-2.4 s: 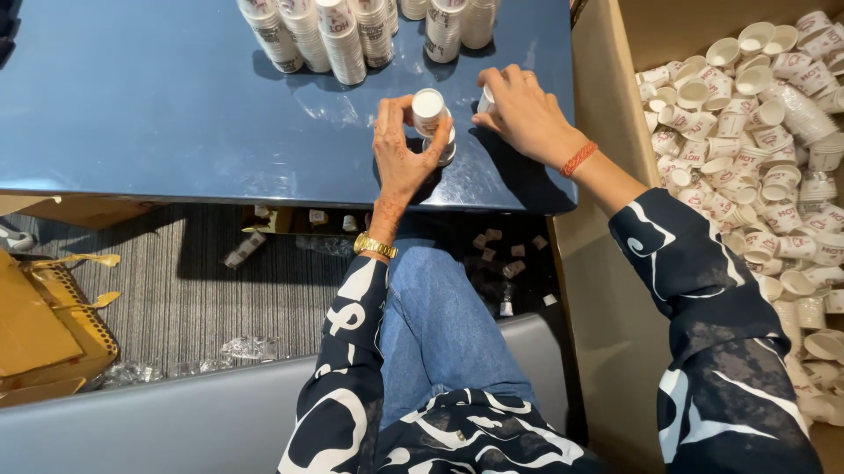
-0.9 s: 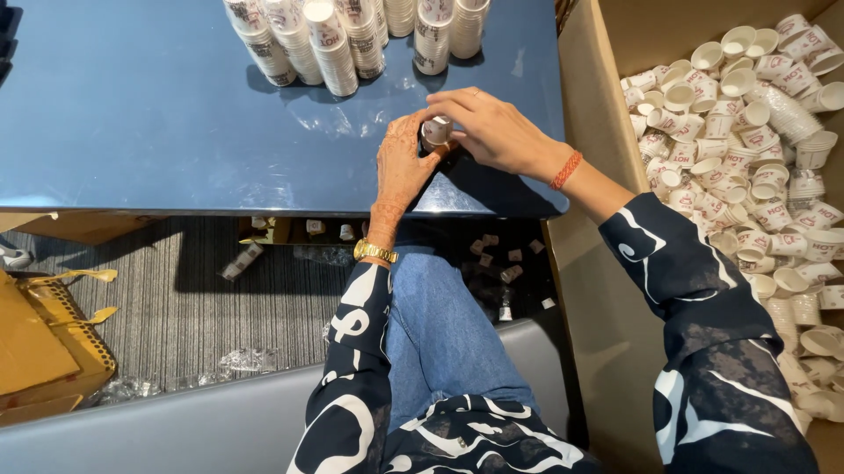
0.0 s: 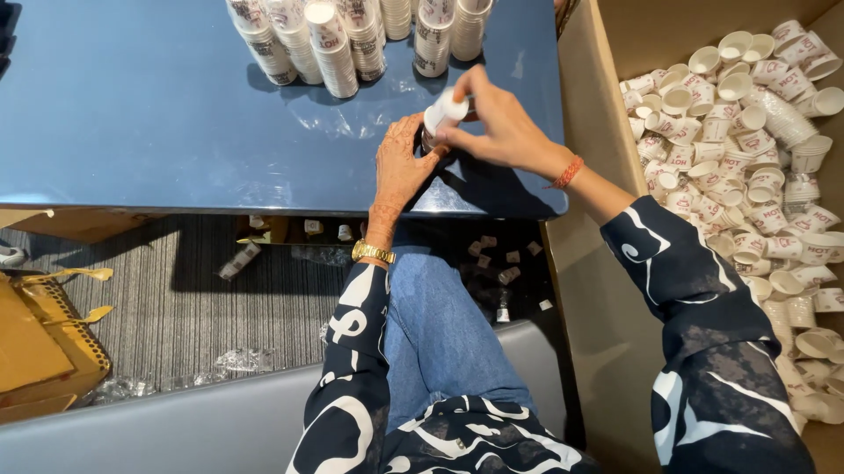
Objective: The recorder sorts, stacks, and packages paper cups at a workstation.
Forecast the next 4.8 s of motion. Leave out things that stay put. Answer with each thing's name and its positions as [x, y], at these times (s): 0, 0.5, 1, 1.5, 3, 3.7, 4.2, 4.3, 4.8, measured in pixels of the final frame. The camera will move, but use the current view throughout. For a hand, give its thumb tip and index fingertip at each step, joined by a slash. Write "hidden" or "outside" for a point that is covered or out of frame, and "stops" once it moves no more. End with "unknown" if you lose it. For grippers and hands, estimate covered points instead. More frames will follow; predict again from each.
white paper cup with red print: [446, 112] [443, 127] [439, 123] [444, 125] [440, 125] stops
white paper cup with red print: hidden hidden hidden hidden [636, 87] [597, 30] [466, 129] [465, 131] [461, 138]
left hand: [449, 146]/[431, 118] [460, 147]/[440, 120] [453, 143]/[429, 115] [460, 151]/[437, 119] [466, 151]/[437, 124] [461, 143]/[432, 108] [464, 154]/[437, 106] [462, 155]/[437, 110] [456, 150]/[429, 107]
right hand: [441, 125]/[466, 86] [505, 94]/[477, 62] [688, 52]/[709, 40] [610, 113]/[628, 80] [623, 91]/[647, 84] [617, 25]/[617, 19] [475, 142]/[486, 99] [477, 148]/[483, 102] [506, 143]/[507, 82]

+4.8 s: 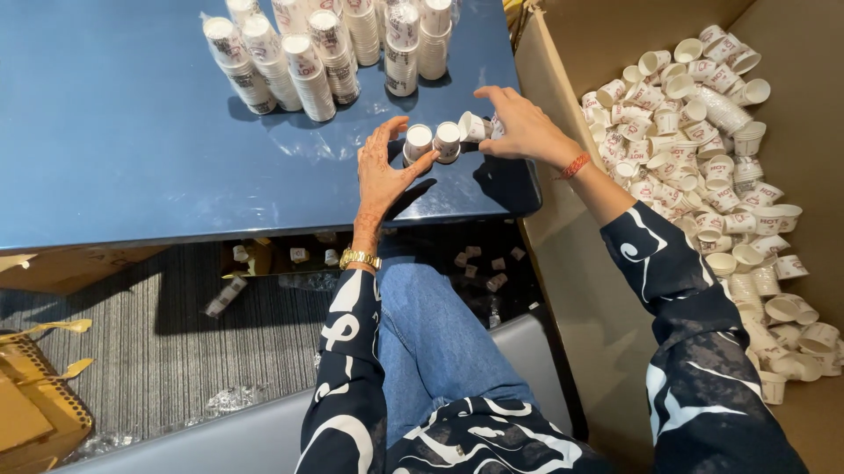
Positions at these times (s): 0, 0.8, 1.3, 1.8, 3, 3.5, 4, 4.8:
white paper cup with red print: [473, 128] [473, 103] [473, 103] [457, 100] [364, 137] [389, 133] [401, 140] [404, 134]
white paper cup with red print: hidden [505, 71] [496, 67] [476, 89] [451, 117] [434, 155] [434, 152] [422, 120]
left hand: [439, 159]/[409, 121] [436, 158]/[413, 130] [434, 160]/[409, 131] [434, 159]/[409, 129] [386, 142]/[374, 144] [412, 137]/[377, 116] [422, 149]/[394, 127] [440, 163]/[397, 118]
right hand: [484, 149]/[480, 93] [499, 66]/[493, 54] [482, 58]/[494, 43] [454, 116]/[464, 82] [440, 126]/[442, 102] [426, 168]/[422, 137] [423, 160]/[426, 137] [422, 131]/[422, 93]

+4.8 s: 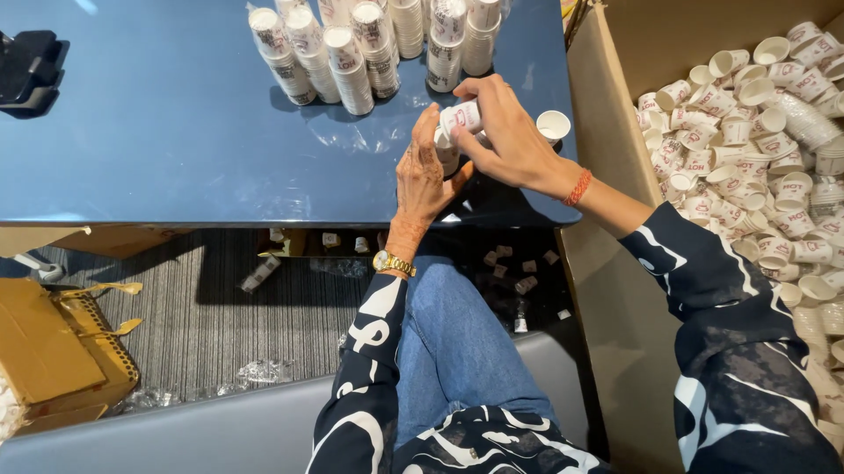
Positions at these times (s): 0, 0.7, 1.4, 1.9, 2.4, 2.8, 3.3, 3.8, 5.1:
short stack of upside-down paper cups: [447, 155] [443, 164] [443, 164] [454, 151] [443, 146] [448, 146] [449, 140] [449, 140] [441, 139]
white paper cup with red print: [442, 133] [432, 129] [397, 124] [456, 142] [446, 136] [450, 136] [448, 133] stops
white paper cup with red print: [553, 128] [553, 128] [553, 128] [553, 128] [553, 128] [553, 128] [553, 128] [553, 128] [530, 139]
white paper cup with red print: [462, 118] [476, 93] [443, 149] hidden hidden hidden hidden hidden hidden
left hand: [476, 163]/[436, 115] [450, 145]/[420, 117] [411, 133]/[393, 125] [472, 158]/[448, 139] [462, 152]/[436, 138] [468, 155]/[435, 127] [461, 160]/[420, 120] [486, 210]/[452, 135] [463, 152]/[427, 107]
right hand: [460, 130]/[463, 91] [463, 104]/[479, 76] [438, 170]/[430, 130] [480, 175]/[469, 96] [515, 112]/[483, 66] [513, 102]/[483, 79] [482, 118]/[462, 109] [450, 164]/[429, 140] [535, 154]/[539, 119]

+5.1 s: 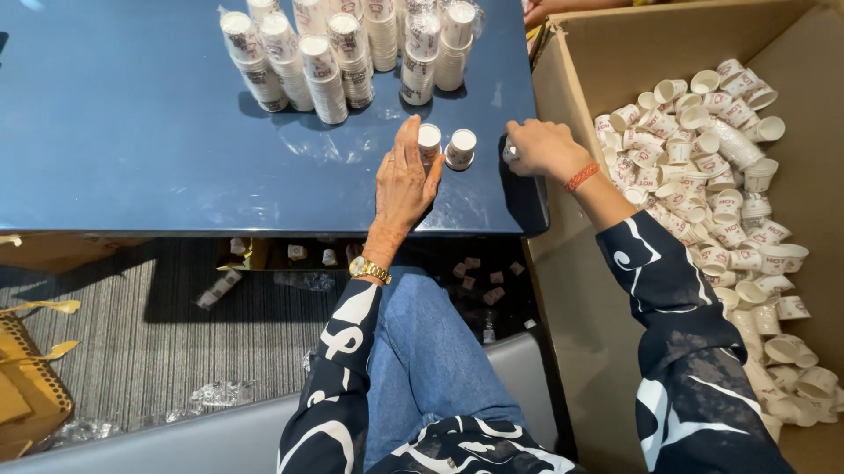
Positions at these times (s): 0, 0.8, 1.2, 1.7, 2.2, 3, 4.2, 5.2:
short stack of upside-down paper cups: [427, 147] [428, 153] [419, 155] [423, 165] [422, 166] [439, 170] [429, 156] [416, 170]
white paper cup with red print: [460, 149] [460, 149] [458, 128] [444, 140] [375, 136] [420, 128] [432, 147] [417, 164]
white paper cup with red print: [512, 151] [429, 139] [419, 145] hidden hidden hidden hidden hidden
left hand: [446, 162]/[412, 116] [441, 174]/[418, 127] [436, 165]/[403, 129] [446, 161]/[415, 128] [392, 144]/[364, 128] [438, 153]/[392, 115] [449, 166]/[424, 150] [447, 187]/[410, 151]
right hand: [514, 167]/[517, 133] [436, 159]/[438, 125] [457, 144]/[453, 108] [436, 163]/[445, 119] [429, 171]/[407, 121] [434, 141]/[434, 100] [476, 157]/[462, 122] [605, 125]/[616, 107]

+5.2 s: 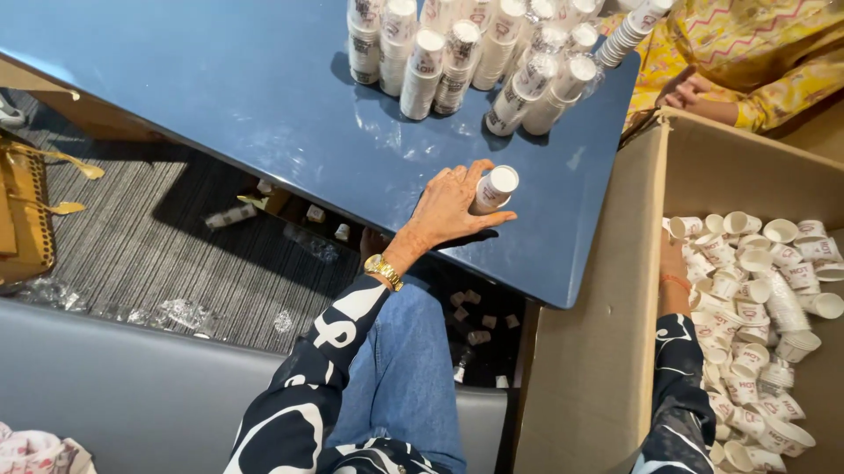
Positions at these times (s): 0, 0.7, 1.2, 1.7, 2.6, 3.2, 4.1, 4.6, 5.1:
short stack of upside-down paper cups: [492, 191] [494, 188] [494, 186] [509, 194] [548, 188] [626, 242] stops
white paper cup with red print: [497, 186] [499, 183] [500, 181] [516, 184] [535, 175] [568, 192] [568, 192] [568, 192] hidden
white paper cup with red print: hidden hidden hidden [725, 184] [593, 201] [527, 223] [501, 190] [473, 168] [446, 157]
white paper cup with red print: hidden hidden hidden [757, 157] [600, 186] [547, 209] [558, 198] [519, 216] [528, 203]
white paper cup with red print: hidden hidden hidden hidden hidden hidden [540, 197] [498, 210] [468, 193]
left hand: [512, 219]/[493, 170] [510, 212]/[490, 170] [512, 212]/[492, 170] [504, 181]/[482, 140] [538, 188]/[542, 152] [524, 242]/[528, 189] [508, 198]/[506, 189] [493, 177]/[470, 156] [454, 158]/[454, 155]
right hand: [670, 228]/[688, 217] [675, 233]/[696, 219] [672, 249]/[686, 235] [690, 194]/[779, 157] [576, 184]/[611, 163] [527, 218]/[550, 189] [545, 209]/[569, 178] [513, 239]/[546, 209] [518, 215]/[520, 184]

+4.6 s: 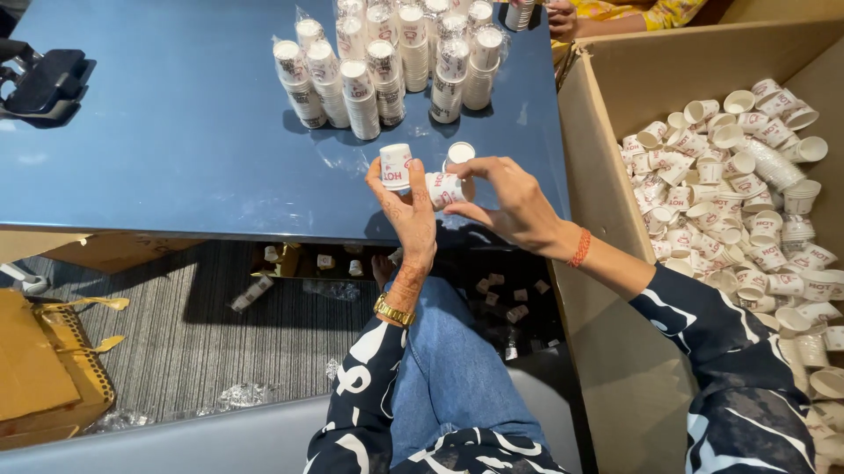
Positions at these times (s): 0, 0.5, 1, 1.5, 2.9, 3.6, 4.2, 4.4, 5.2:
short stack of upside-down paper cups: [459, 169] [459, 169] [459, 169] [459, 169] [459, 169] [459, 169] [531, 132] [542, 142] [557, 102]
white paper cup with red print: [396, 166] [373, 168] [371, 160] [395, 165] [396, 167] [397, 161] [436, 149] [436, 160] [442, 173]
white paper cup with red print: [429, 192] [406, 189] [406, 173] [441, 168] [450, 171] hidden hidden hidden hidden
white paper cup with red print: hidden hidden hidden hidden [443, 121] [441, 165] hidden hidden hidden
left hand: [415, 166]/[390, 156] [379, 165]/[381, 162] [366, 159]/[376, 153] [388, 165]/[400, 157] [408, 171]/[386, 169] [411, 168]/[377, 155] [453, 164]/[425, 141] [451, 178]/[430, 157] [461, 189]/[436, 164]
right hand: [451, 212]/[463, 173] [449, 189]/[437, 161] [418, 192]/[417, 154] [439, 186]/[447, 153] [452, 129]/[464, 111] [446, 183]/[453, 141] [452, 178]/[450, 136] [511, 170]/[517, 117] [637, 151]/[681, 144]

